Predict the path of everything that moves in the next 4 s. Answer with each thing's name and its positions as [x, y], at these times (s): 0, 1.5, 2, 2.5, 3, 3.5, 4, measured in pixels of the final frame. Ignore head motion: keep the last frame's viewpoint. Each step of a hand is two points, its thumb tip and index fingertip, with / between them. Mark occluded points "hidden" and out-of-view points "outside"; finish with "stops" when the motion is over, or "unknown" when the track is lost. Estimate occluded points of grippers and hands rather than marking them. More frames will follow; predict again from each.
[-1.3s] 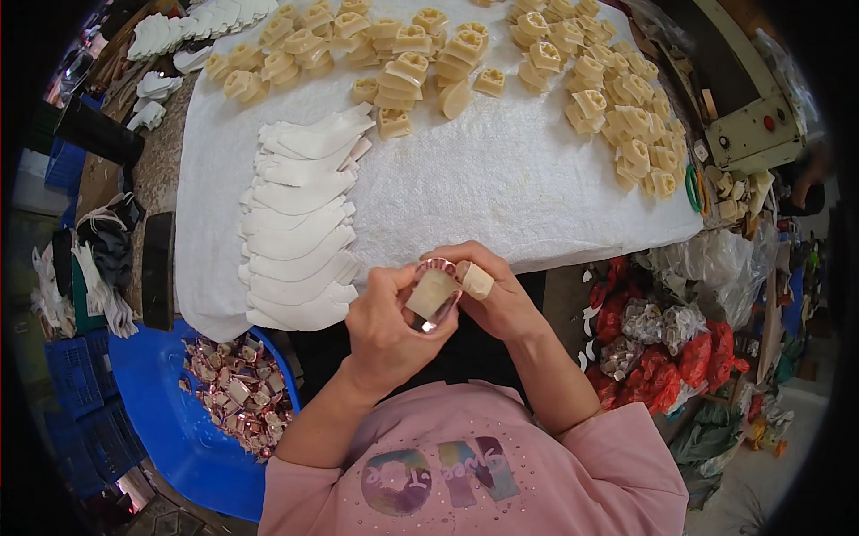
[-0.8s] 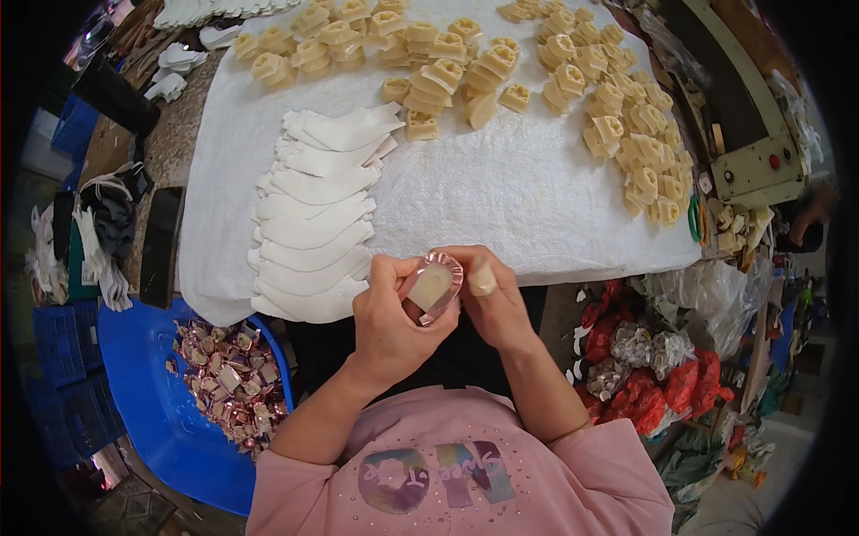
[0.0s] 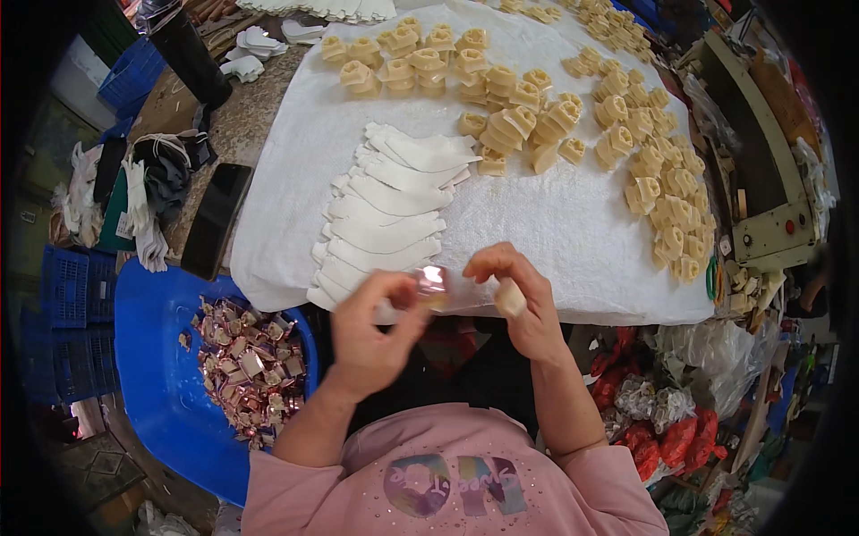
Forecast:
curved white strip with metallic pink face: hidden [431, 157] [439, 154] [442, 56] [435, 262] [458, 280] [465, 277]
beige plastic heel block: [572, 150] [572, 150] [572, 150] [572, 150] [572, 150] [594, 151] [530, 316]
left hand: [418, 302]/[410, 290] [412, 203]/[415, 175] [429, 217]/[446, 186] [426, 217]/[440, 180] [431, 261]/[456, 244] [459, 288]/[481, 261] [455, 277]/[478, 264]
right hand: [475, 293]/[475, 274] [476, 150]/[461, 136] [470, 143]/[457, 132] [516, 99]/[508, 76] [569, 188]/[579, 163] [596, 163]/[602, 142] [527, 324]/[548, 297]

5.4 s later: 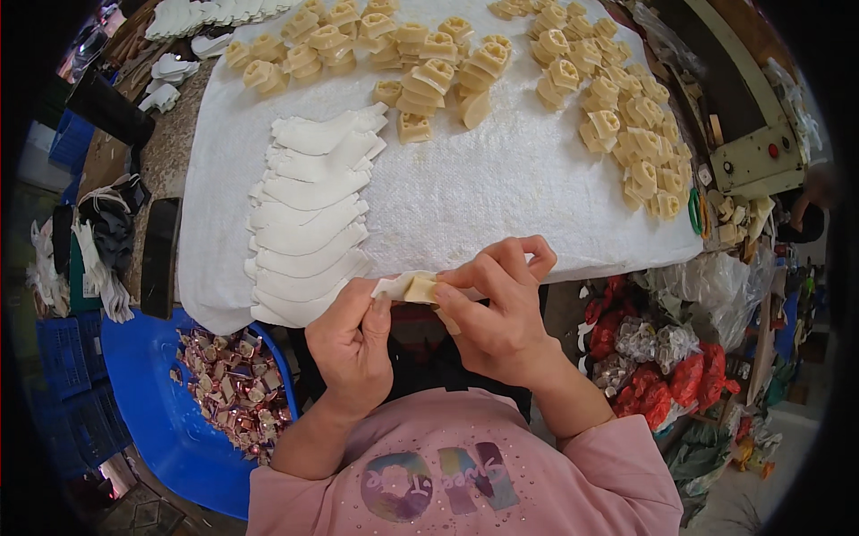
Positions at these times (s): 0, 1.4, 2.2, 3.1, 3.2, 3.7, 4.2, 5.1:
curved white strip with metallic pink face: [396, 285] [428, 313] [453, 295] [441, 331] [438, 326] [410, 293] [424, 291] [434, 306]
beige plastic heel block: [423, 288] [442, 307] [445, 307] [443, 329] [438, 326] [426, 298] [437, 291] [443, 316]
left hand: [381, 290]/[395, 284] [441, 309]/[428, 307] [426, 324]/[429, 323] [429, 325]/[423, 334] [426, 327]/[424, 335] [417, 292]/[408, 285] [444, 298]/[432, 285] [435, 308]/[446, 249]
right hand: [446, 310]/[440, 297] [454, 317]/[440, 303] [485, 298]/[460, 288] [450, 326]/[435, 289] [442, 332]/[430, 297] [449, 293]/[433, 255] [443, 290]/[446, 275] [442, 336]/[439, 283]

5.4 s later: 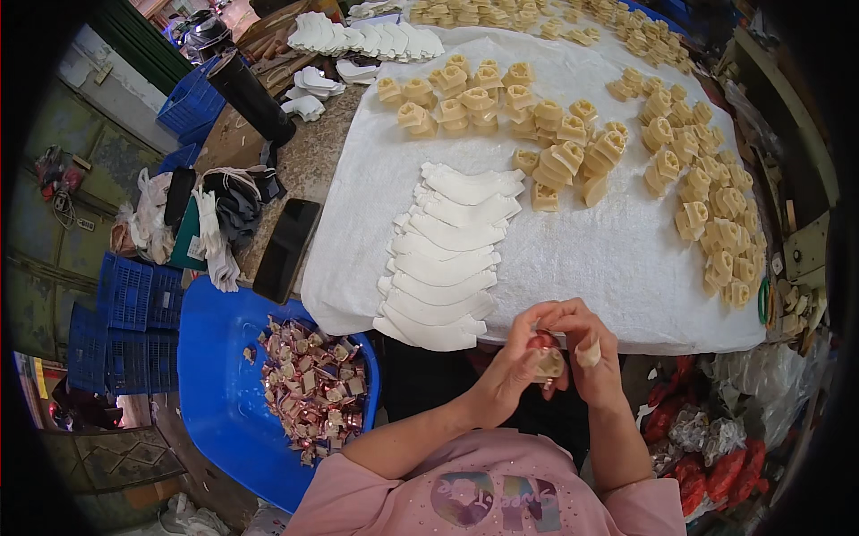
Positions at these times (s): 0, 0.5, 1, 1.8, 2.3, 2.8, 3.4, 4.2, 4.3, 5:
curved white strip with metallic pink face: [542, 344] [526, 337] [517, 324] [524, 330] [522, 324] [521, 316] [535, 315] [526, 361] [527, 364] [534, 332]
beige plastic heel block: [546, 362] [530, 349] [530, 337] [533, 339] [532, 337] [525, 334] [536, 337] [539, 351] [540, 354] [545, 342]
left hand: [537, 351]/[554, 308] [517, 333]/[524, 300] [496, 317]/[516, 277] [505, 335]/[525, 287] [485, 320]/[521, 282] [463, 307]/[524, 276] [488, 309]/[523, 266] [523, 360]/[543, 322] [524, 362]/[546, 324] [556, 349]/[544, 324]
right hand: [566, 347]/[551, 327] [524, 356]/[512, 331] [545, 341]/[526, 308] [524, 348]/[529, 312] [519, 346]/[526, 307] [565, 328]/[567, 298] [558, 331]/[542, 322] [561, 325]/[553, 330] [558, 329]/[553, 336] [563, 315]/[544, 316]

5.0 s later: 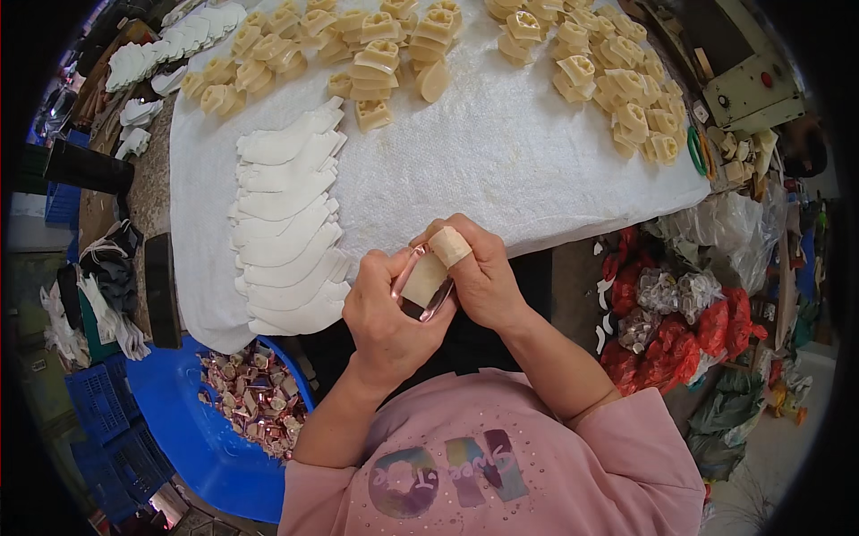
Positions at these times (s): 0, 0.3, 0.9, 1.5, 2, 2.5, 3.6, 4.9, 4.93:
curved white strip with metallic pink face: [405, 275] [400, 281] [410, 272] [235, 345] hidden hidden hidden hidden hidden
beige plastic heel block: [424, 281] [417, 287] [411, 274] [237, 348] hidden hidden hidden hidden hidden
curved white strip with metallic pink face: hidden hidden hidden hidden hidden [279, 212] [372, 245] [366, 253] [368, 253]
beige plastic heel block: [432, 80] [432, 80] [432, 80] [432, 80] [432, 80] [432, 80] [432, 80] [419, 274] [412, 278]
left hand: [445, 282]/[409, 264] [437, 281]/[400, 267] [419, 298]/[406, 276] [239, 359]/[225, 344] [241, 344]/[217, 325] [323, 262]/[309, 235] [336, 242]/[377, 220] [337, 268]/[362, 229] [340, 268]/[366, 229]
right hand: [432, 243]/[415, 250] [433, 250]/[408, 253] [414, 300]/[411, 260] [372, 220]/[361, 195] [352, 174]/[341, 160] [324, 201]/[306, 198] [441, 248]/[431, 234] [441, 267]/[449, 232] [429, 278]/[434, 250]

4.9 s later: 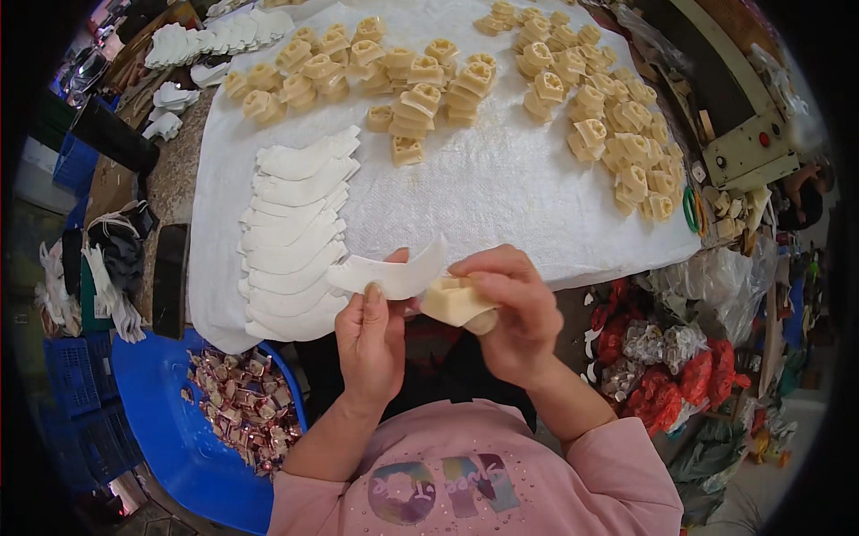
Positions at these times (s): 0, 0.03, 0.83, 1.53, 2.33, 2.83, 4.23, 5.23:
curved white strip with metallic pink face: [393, 277] [396, 278] [383, 302] [415, 302] [440, 309] [419, 304] [462, 341] [445, 310]
beige plastic heel block: [454, 300] [448, 303] [439, 312] [434, 296] [444, 314] [410, 294] [457, 335] [456, 324]
left hand: [367, 287]/[391, 255] [369, 288]/[395, 256] [396, 318]/[418, 286] [402, 310]/[412, 293] [450, 312]/[437, 314] [404, 311]/[409, 311] [440, 342]/[434, 349] [445, 319]/[442, 307]
right hand: [464, 298]/[482, 268] [453, 307]/[469, 281] [449, 307]/[450, 293] [460, 315]/[452, 307] [461, 330]/[452, 320] [444, 337]/[439, 313] [467, 323]/[452, 289] [461, 313]/[460, 300]

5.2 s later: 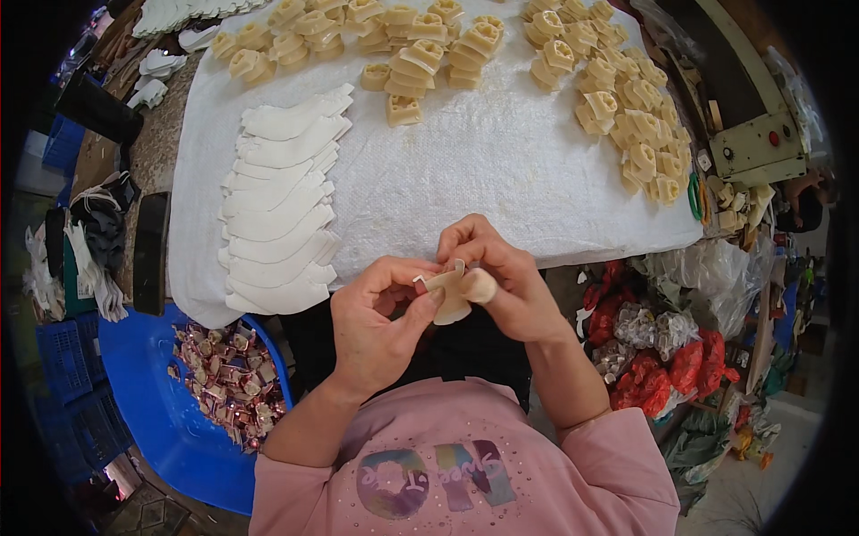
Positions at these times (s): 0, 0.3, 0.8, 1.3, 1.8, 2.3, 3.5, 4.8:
curved white strip with metallic pink face: [436, 281] [441, 287] [434, 288] [429, 297] [428, 288] [401, 272] [436, 314] [431, 277]
beige plastic heel block: [448, 297] [454, 300] [456, 281] [448, 313] [436, 300] [419, 283] [442, 293] [431, 277]
left hand: [436, 292]/[433, 278] [440, 291]/[430, 285] [405, 300]/[426, 238] [415, 303]/[435, 239] [412, 299]/[414, 235] [365, 275]/[401, 216] [447, 301]/[432, 261] [451, 302]/[429, 281]
right hand: [453, 286]/[452, 271] [454, 291]/[459, 277] [453, 299]/[461, 236] [443, 272]/[425, 275] [443, 298]/[408, 274] [447, 279]/[408, 252] [455, 255]/[442, 263] [445, 288]/[436, 263]

